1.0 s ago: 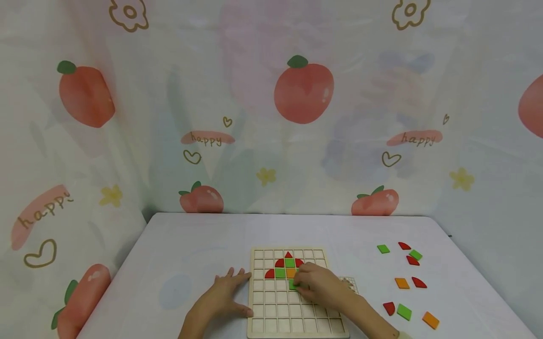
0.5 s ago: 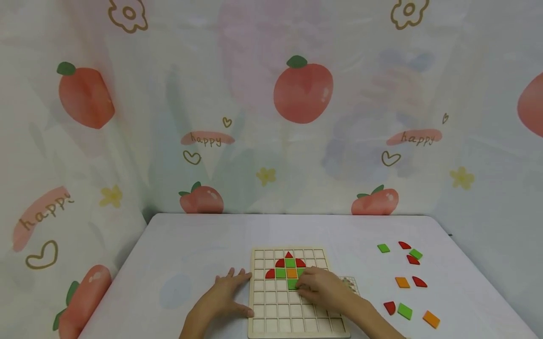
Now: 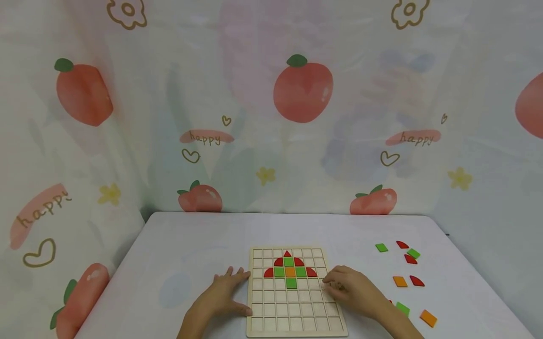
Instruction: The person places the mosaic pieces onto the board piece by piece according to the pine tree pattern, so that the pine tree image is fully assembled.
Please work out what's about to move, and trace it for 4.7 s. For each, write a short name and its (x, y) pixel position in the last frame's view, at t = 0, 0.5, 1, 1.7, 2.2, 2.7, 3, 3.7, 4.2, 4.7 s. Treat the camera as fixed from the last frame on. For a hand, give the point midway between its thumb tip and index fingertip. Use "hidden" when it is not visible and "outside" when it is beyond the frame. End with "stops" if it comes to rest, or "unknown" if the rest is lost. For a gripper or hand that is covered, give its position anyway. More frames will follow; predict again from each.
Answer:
red quarter-circle tile: (390, 302) (390, 302) (390, 302) (387, 305) (379, 299) (358, 289) (345, 285) (312, 284) (302, 283) (302, 283)
right hand: (333, 286) (362, 284) (387, 292) (390, 307) (383, 302) (364, 291) (352, 288) (320, 287) (310, 285) (313, 288)

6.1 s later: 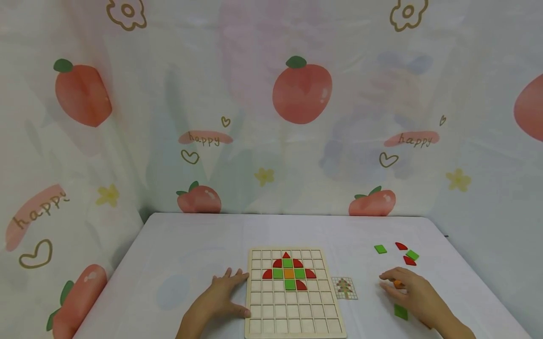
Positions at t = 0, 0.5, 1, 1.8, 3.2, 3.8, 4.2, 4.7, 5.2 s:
red quarter-circle tile: (416, 283) (416, 283) (416, 282) (411, 280) (351, 275) (318, 277) (298, 283) (280, 284) (279, 285)
right hand: (387, 283) (405, 281) (415, 282) (410, 281) (354, 278) (322, 279) (301, 285) (285, 287) (286, 290)

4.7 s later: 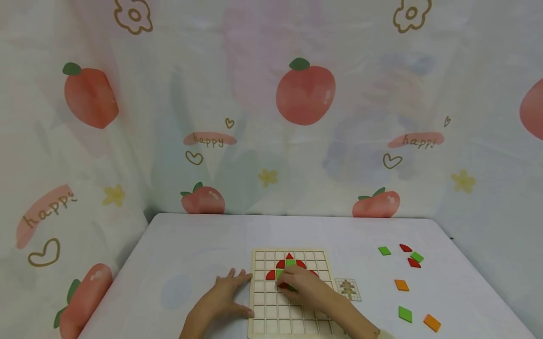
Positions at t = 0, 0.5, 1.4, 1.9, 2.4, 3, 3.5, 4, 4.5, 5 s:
orange square tile: (402, 285) (402, 285) (402, 285) (402, 285) (402, 285) (402, 285) (402, 285) (396, 287) (376, 286) (351, 293)
right hand: (288, 288) (289, 291) (340, 279) (361, 281) (383, 281) (403, 285) (404, 286) (397, 287) (378, 287) (354, 292)

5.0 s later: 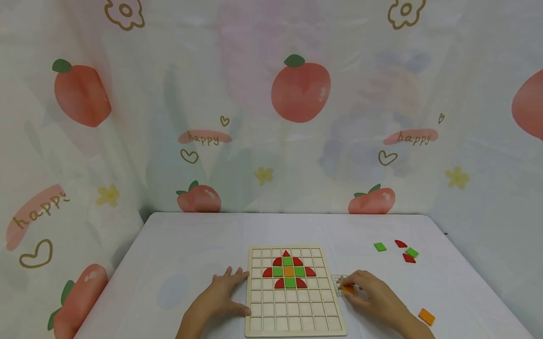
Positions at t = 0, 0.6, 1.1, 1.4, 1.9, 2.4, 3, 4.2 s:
orange square tile: (348, 289) (320, 292) (299, 297) (294, 296) stops
right hand: (351, 289) (323, 293) (302, 297) (297, 300) (299, 300) (328, 295) (366, 292) (403, 310)

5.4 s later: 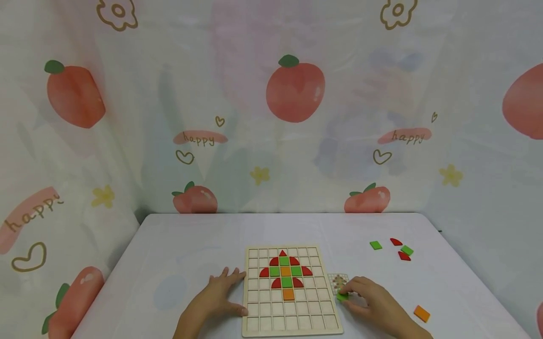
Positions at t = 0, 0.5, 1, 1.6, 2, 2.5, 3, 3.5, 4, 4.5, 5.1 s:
green square tile: (343, 297) (315, 297) (301, 295) stops
right hand: (349, 299) (324, 299) (310, 298) (313, 298) (335, 293) (358, 283) (367, 270) (377, 253) (381, 245) (381, 249) (380, 254)

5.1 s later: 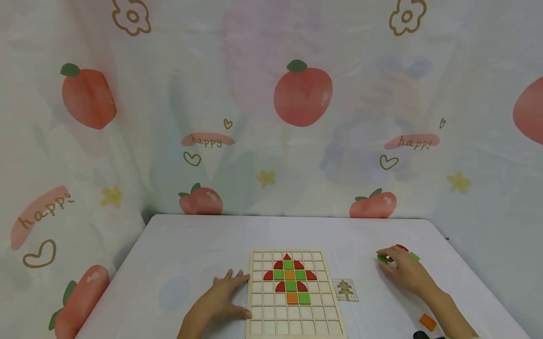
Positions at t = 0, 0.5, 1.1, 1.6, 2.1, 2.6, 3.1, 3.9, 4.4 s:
green square tile: (383, 259) (371, 266) (352, 274) (333, 278) (307, 288) (287, 297) (282, 298) stops
right hand: (386, 260) (375, 266) (357, 274) (337, 278) (312, 289) (292, 299) (287, 303) (303, 304) (334, 294)

